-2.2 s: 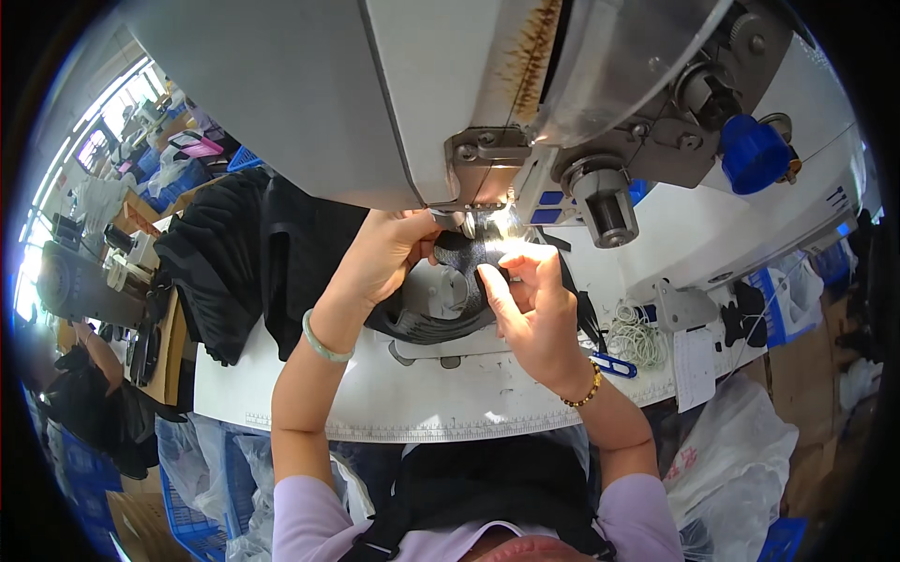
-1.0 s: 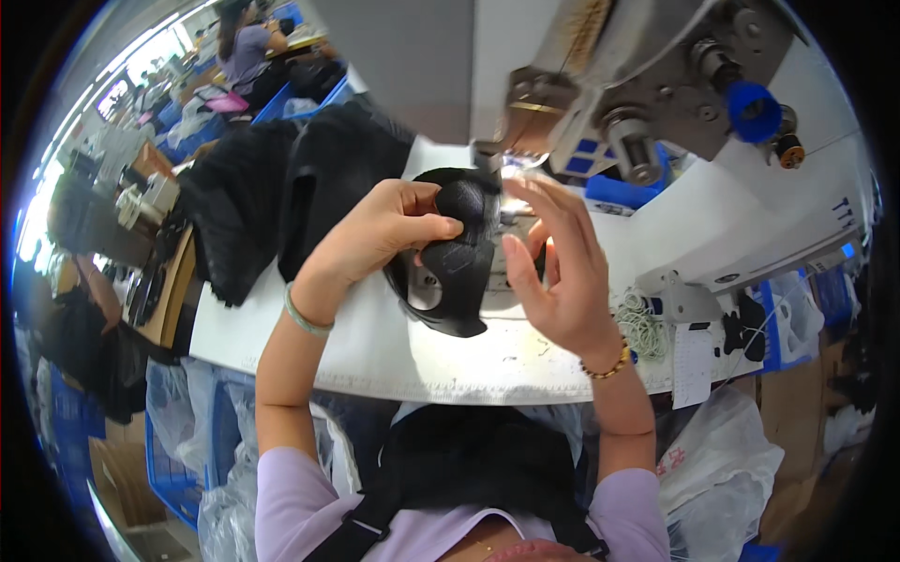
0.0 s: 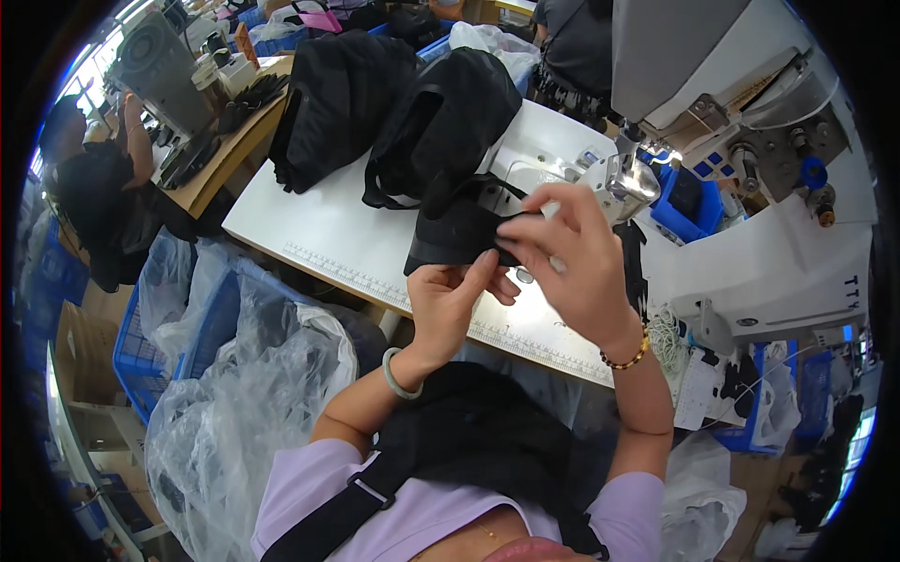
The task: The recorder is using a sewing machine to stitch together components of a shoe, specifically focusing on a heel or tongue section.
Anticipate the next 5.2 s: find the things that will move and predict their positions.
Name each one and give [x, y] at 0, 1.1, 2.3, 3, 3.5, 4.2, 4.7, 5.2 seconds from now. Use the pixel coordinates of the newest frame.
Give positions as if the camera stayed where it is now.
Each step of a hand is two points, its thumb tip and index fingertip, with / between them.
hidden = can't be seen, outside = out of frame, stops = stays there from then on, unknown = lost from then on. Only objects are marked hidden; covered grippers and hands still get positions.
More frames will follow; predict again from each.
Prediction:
black shoe upper: [461, 228] [283, 132] [344, 91] stops
black shoe upper: hidden hidden [451, 126] [466, 23] [426, 10] [596, 182] [597, 191] [585, 187]
left hand: [490, 257]/[501, 257] [242, 172]/[249, 154] [437, 170]/[412, 187] [442, 52]/[425, 55] [425, 10]/[410, 13] [577, 118]/[570, 146] [587, 132]/[588, 136] [573, 122]/[570, 136]
right hand: [514, 248]/[516, 224] [329, 294]/[312, 270] [426, 288]/[433, 245] [472, 259]/[468, 243] [480, 256]/[479, 230] [599, 220]/[593, 229] [606, 214]/[597, 223] [592, 217]/[588, 211]

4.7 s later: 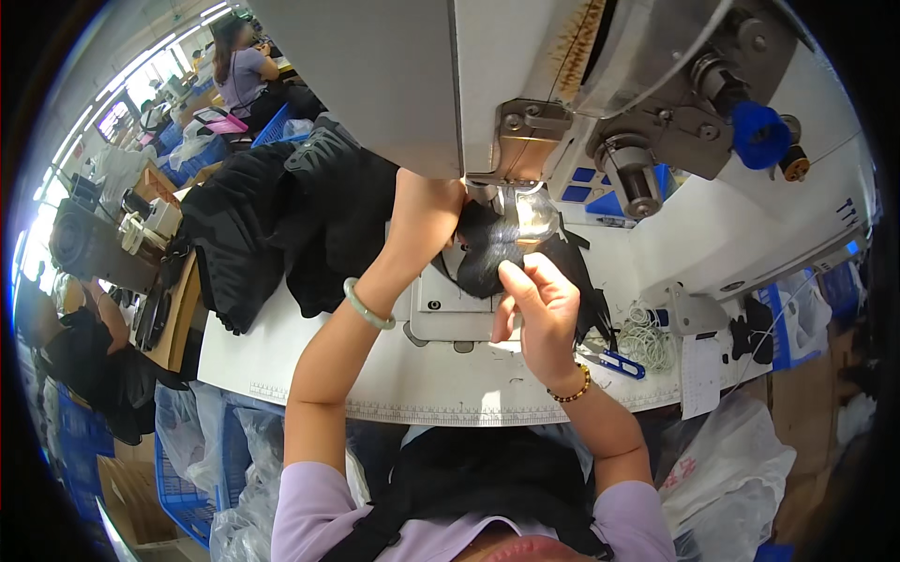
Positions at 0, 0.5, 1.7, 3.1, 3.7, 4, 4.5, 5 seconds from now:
black shoe upper: [485, 246] [473, 246] [471, 232] stops
black webbing strip: hidden hidden [576, 294] [531, 337] [522, 323] [516, 333] [515, 323] [466, 272]
left hand: [462, 173]/[466, 176] [442, 170]/[447, 185] [544, 337]/[544, 321] [523, 328]/[526, 316] [511, 318]/[511, 313] [502, 330]/[500, 329] [499, 322]/[499, 323] [449, 275]/[452, 277]
right hand: [505, 268]/[500, 280] [494, 275]/[492, 264] [584, 295]/[585, 271] [541, 328]/[541, 320] [525, 327]/[535, 305] [525, 336]/[521, 299] [514, 340]/[517, 314] [495, 319]/[524, 283]

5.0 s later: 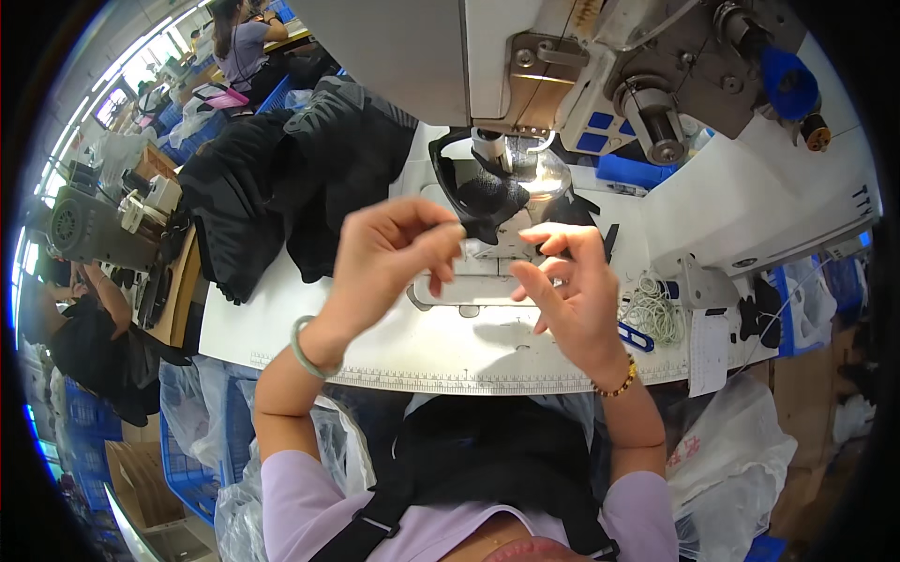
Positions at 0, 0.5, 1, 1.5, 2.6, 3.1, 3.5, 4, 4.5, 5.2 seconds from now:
black shoe upper: [478, 190] [476, 247] [487, 229] [488, 221] [484, 221] [480, 218] [471, 217] [474, 229] stops
black webbing strip: [475, 229] [493, 188] [504, 183] [508, 185] [508, 185] [506, 178] hidden hidden hidden hidden
left hand: [457, 231]/[460, 234] [479, 180]/[478, 186] [485, 180]/[483, 192] [489, 184]/[480, 196] [495, 182]/[482, 192] [492, 169]/[499, 167] [498, 171]/[502, 174] [509, 166]/[506, 177] [491, 154]/[491, 162] [485, 157]/[490, 165]
right hand: [505, 279]/[535, 242] [524, 221]/[546, 231] [511, 233]/[526, 195] [517, 230]/[519, 190] [516, 234]/[520, 192] [516, 230]/[522, 183] [523, 220]/[523, 176] [540, 216]/[553, 184] [524, 216]/[548, 198] [534, 226]/[558, 214]

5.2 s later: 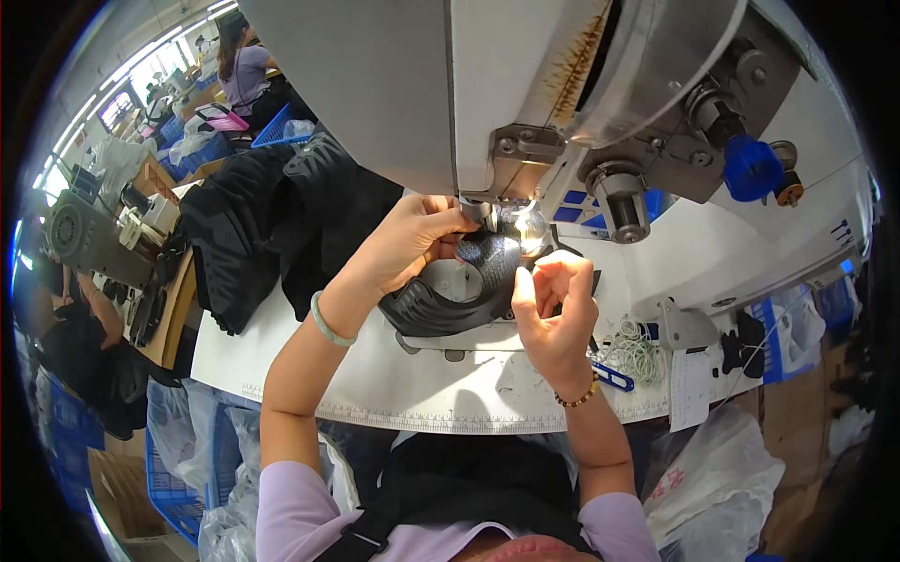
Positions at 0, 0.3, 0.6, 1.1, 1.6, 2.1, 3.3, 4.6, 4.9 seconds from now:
black shoe upper: [461, 284] [440, 296] [357, 323] [350, 354] [355, 362] [320, 387] [235, 223] stops
black shoe upper: hidden hidden hidden hidden hidden hidden [317, 213] [466, 255] [463, 254]
black webbing strip: hidden [457, 293] [440, 318] [412, 360] [386, 400] hidden hidden hidden hidden
left hand: [473, 212]/[477, 220] [434, 290]/[439, 284] [303, 338]/[292, 323] [361, 379]/[373, 368] [376, 384]/[374, 373] [273, 384]/[283, 343] [267, 233]/[254, 221] [457, 193]/[471, 181] [438, 267]/[440, 245]
right hand: [518, 279]/[541, 268] [482, 288]/[476, 248] [388, 326]/[401, 314] [374, 360]/[374, 338] [408, 406]/[382, 414] [390, 492]/[358, 477] [313, 388]/[293, 372] [487, 271]/[475, 278] [595, 282]/[603, 288]

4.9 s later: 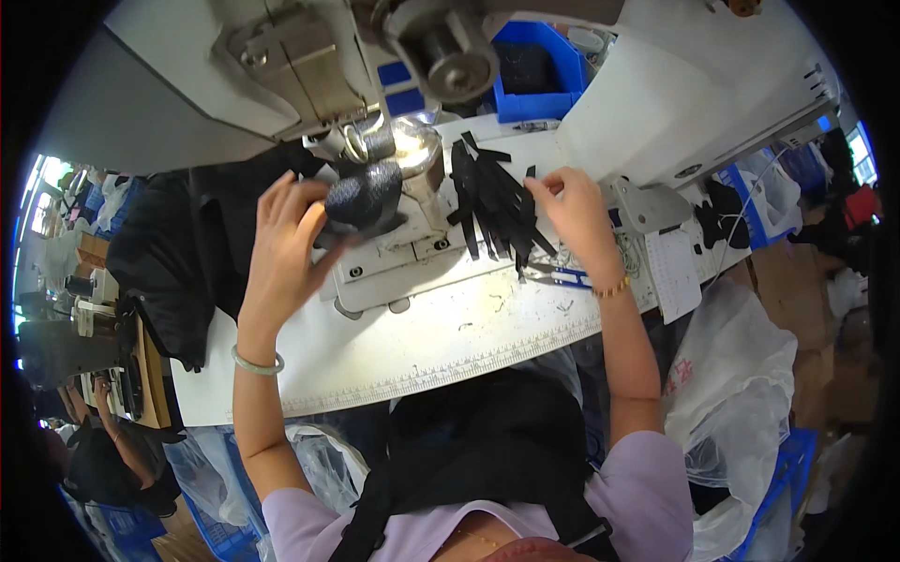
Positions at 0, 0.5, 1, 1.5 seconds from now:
black webbing strip: [532, 190] [495, 234] [462, 255] [464, 292]
left hand: [340, 224]/[332, 200] [410, 296]/[419, 287] [456, 296]/[455, 292] [449, 290]/[452, 267]
right hand: [531, 181]/[543, 185] [510, 227]/[508, 210] [473, 279]/[474, 264] [476, 290]/[470, 280]

